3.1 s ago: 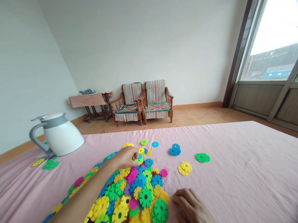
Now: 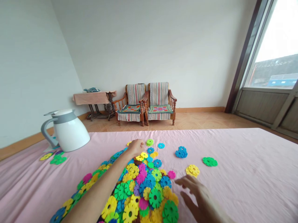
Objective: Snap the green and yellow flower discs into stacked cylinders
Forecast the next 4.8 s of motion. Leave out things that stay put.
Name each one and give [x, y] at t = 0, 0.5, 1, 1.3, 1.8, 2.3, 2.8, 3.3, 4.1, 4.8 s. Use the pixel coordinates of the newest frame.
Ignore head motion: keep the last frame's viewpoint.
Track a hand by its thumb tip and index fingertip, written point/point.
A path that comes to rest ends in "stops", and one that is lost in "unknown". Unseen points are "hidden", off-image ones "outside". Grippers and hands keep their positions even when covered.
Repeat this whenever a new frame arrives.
lime green flower disc: [156, 175] [156, 175] [156, 175] [156, 175] [156, 175] [156, 175] [156, 175] [157, 175] [150, 141] [151, 143]
right hand: [182, 188]/[174, 183] [159, 143]/[155, 135] [158, 146]/[154, 138] [159, 145]/[154, 137] [200, 183]/[194, 177] unknown

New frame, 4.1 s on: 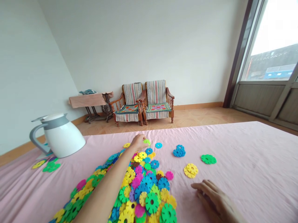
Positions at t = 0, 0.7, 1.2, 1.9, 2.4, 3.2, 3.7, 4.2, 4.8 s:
lime green flower disc: hidden hidden [141, 192] [139, 189] [146, 142] stops
left hand: [147, 145]/[146, 142] [155, 168]/[155, 161] [124, 187]/[131, 183] [140, 195]/[141, 184] [146, 145]/[146, 141] [144, 153]/[140, 151] [146, 144]/[144, 140] [148, 145]/[146, 142] [149, 164]/[151, 161]

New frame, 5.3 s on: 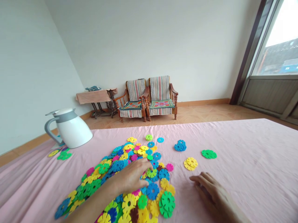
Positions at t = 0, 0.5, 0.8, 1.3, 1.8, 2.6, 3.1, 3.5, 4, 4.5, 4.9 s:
lime green flower disc: [151, 173] [151, 174] [151, 175] [152, 174] [152, 177] [147, 133] [149, 135] stops
left hand: [146, 183]/[151, 175] [150, 183]/[155, 170] [150, 184]/[151, 172] [153, 183]/[157, 168] [153, 187]/[156, 175] [149, 137]/[148, 133] [150, 139]/[149, 136] [149, 139]/[149, 137] [144, 145]/[144, 140] [124, 194]/[133, 195] [122, 189]/[132, 188]

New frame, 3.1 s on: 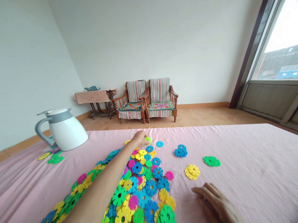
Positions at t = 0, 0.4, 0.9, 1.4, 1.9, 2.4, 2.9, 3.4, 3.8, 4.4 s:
light blue flower disc: hidden hidden hidden hidden hidden [134, 187] [138, 184] [159, 143] stops
left hand: [149, 143]/[148, 140] [148, 143]/[148, 141] [142, 150]/[142, 144] [117, 208]/[128, 210] [116, 202]/[127, 201] [134, 194]/[134, 185] [135, 188]/[136, 176] [159, 143]/[158, 139] unknown

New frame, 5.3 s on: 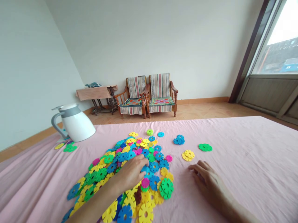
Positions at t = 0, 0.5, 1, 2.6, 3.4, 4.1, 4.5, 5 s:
light blue flower disc: [148, 172] [149, 173] [151, 178] [161, 134] [163, 134] [160, 134] stops
left hand: [142, 173]/[147, 170] [149, 181]/[151, 171] [149, 179]/[152, 175] [161, 136]/[161, 134] [160, 136]/[166, 134] [148, 140]/[153, 133] [121, 146]/[123, 140] [122, 147]/[123, 144]

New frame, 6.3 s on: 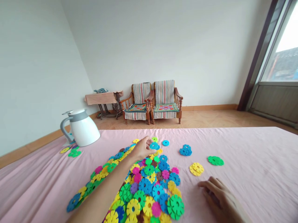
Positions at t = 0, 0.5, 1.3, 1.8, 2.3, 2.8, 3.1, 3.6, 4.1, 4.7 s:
light blue flower disc: [153, 146] [166, 141] [166, 142] [166, 142] [166, 142] [166, 142] [166, 142] [166, 142] [166, 142] hidden
light blue flower disc: hidden hidden hidden hidden hidden [134, 147] [133, 148] [135, 148] [146, 141] [166, 142]
left hand: [156, 153]/[153, 145] [166, 146]/[163, 140] [158, 144]/[157, 142] [134, 148]/[136, 146] [134, 148]/[135, 149] [136, 152]/[138, 146] [137, 152]/[138, 146] [136, 153]/[137, 148] [147, 146]/[147, 140] [167, 141]/[165, 139]

